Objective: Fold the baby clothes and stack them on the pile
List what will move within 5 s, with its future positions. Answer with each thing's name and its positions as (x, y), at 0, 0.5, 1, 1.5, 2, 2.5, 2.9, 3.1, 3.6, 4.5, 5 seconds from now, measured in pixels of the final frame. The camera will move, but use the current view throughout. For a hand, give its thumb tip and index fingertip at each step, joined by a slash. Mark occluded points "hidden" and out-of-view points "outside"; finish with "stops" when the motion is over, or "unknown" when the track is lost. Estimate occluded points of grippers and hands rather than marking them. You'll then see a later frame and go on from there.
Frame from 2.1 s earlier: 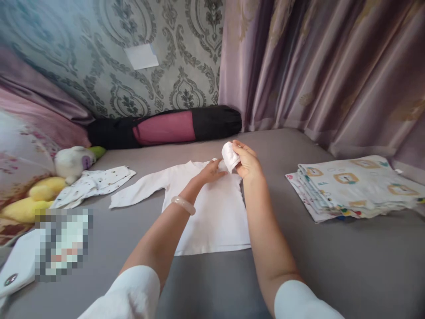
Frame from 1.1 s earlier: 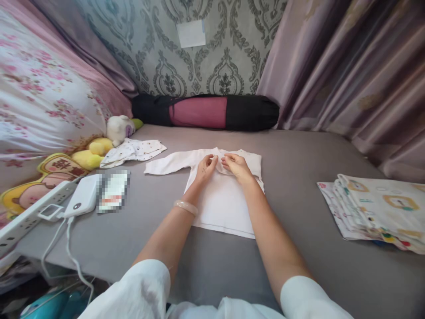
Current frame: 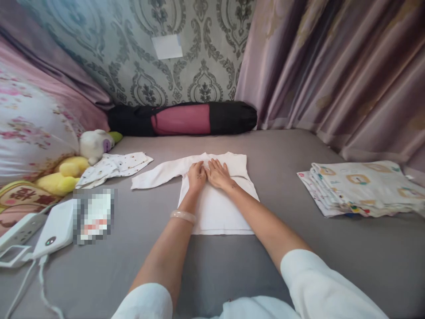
left hand: (202, 167)/(204, 162) (201, 168)/(204, 163) (202, 168)/(204, 163) (205, 167)/(204, 163) (206, 169)/(207, 165) (207, 168)/(207, 166) (212, 170)/(210, 164) (214, 170)/(210, 164) (215, 171)/(210, 164) (213, 198)/(207, 183) (205, 211)/(198, 194)
right hand: (206, 168)/(208, 162) (222, 167)/(230, 159) (231, 165)/(239, 157) (246, 156)/(248, 156) (243, 154)/(246, 153) (247, 156)/(245, 156) (224, 161)/(229, 154) (224, 162)/(229, 154) (226, 168)/(229, 160) (232, 198)/(231, 184) (238, 201)/(241, 186)

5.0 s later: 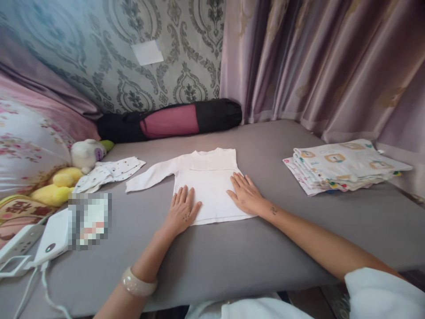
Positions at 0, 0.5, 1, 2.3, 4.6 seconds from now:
right hand: (229, 192)/(231, 178) (221, 174)/(223, 168) (212, 158)/(216, 152) (188, 158)/(192, 153) (178, 166)/(180, 158)

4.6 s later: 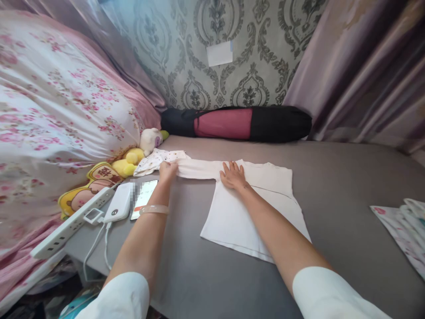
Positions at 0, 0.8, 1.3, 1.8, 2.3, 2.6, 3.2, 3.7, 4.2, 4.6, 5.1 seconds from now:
left hand: (178, 166)/(174, 165) (214, 150)/(211, 150) (251, 169)/(245, 164) (228, 183)/(228, 171) (228, 184)/(231, 177) (229, 179)/(232, 176) (247, 178)/(247, 169) (244, 173)/(239, 165) (237, 172)/(230, 164) (240, 173)/(233, 166) (236, 175)/(235, 168)
right hand: (221, 172)/(224, 164) (233, 162)/(231, 159) (266, 165)/(249, 169) (261, 174)/(261, 170) (270, 177)/(270, 170) (274, 177)/(278, 170) (251, 179)/(249, 170) stops

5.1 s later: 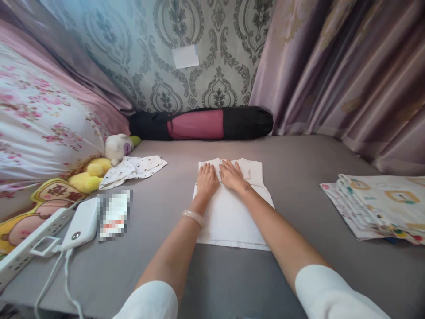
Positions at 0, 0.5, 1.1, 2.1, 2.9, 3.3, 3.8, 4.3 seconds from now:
left hand: (213, 173)/(212, 166) (213, 172)/(214, 168) (218, 173)/(216, 167) (219, 173)/(213, 166) (196, 190)/(187, 185) (201, 222)/(190, 208) (194, 232)/(193, 224) (189, 219)/(188, 215)
right hand: (221, 171)/(219, 166) (214, 167)/(213, 162) (221, 172)/(221, 164) (236, 173)/(237, 165) (273, 192)/(268, 192) (277, 225)/(275, 214) (292, 238)/(283, 231) (299, 224)/(291, 220)

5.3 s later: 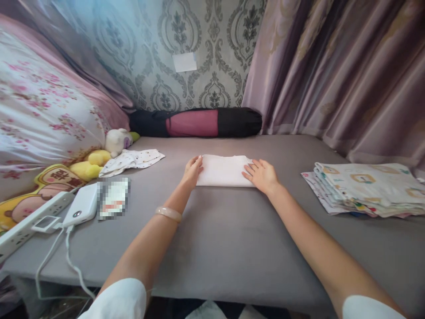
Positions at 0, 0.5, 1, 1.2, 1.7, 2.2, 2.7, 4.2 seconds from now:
left hand: (200, 156)/(200, 156) (202, 154)/(201, 155) (201, 157)/(196, 155) (201, 159)/(196, 157) (216, 163)/(215, 156) (221, 169)/(218, 162) (220, 166)/(217, 160) (215, 167)/(209, 162)
right hand: (259, 160)/(253, 157) (257, 158)/(251, 157) (254, 160)/(255, 158) (252, 160)/(259, 158) (234, 164)/(231, 156) (223, 169)/(223, 162) (224, 168)/(223, 161) (226, 168)/(227, 161)

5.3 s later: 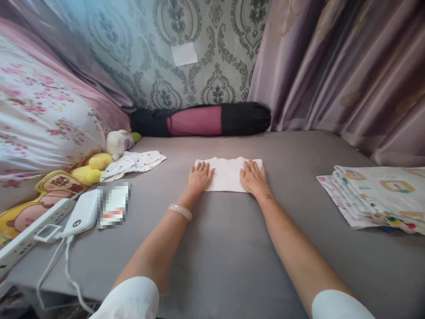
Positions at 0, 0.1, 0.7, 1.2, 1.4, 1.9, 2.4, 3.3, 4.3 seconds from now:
left hand: (213, 170)/(210, 164) (212, 170)/(206, 164) (209, 169)/(201, 164) (205, 172)/(201, 165) (205, 172)/(202, 165) (206, 175)/(205, 169) (201, 170)/(202, 168) (187, 167)/(188, 166) (178, 166)/(178, 166)
right hand: (242, 170)/(245, 162) (242, 171)/(246, 163) (249, 169)/(256, 162) stops

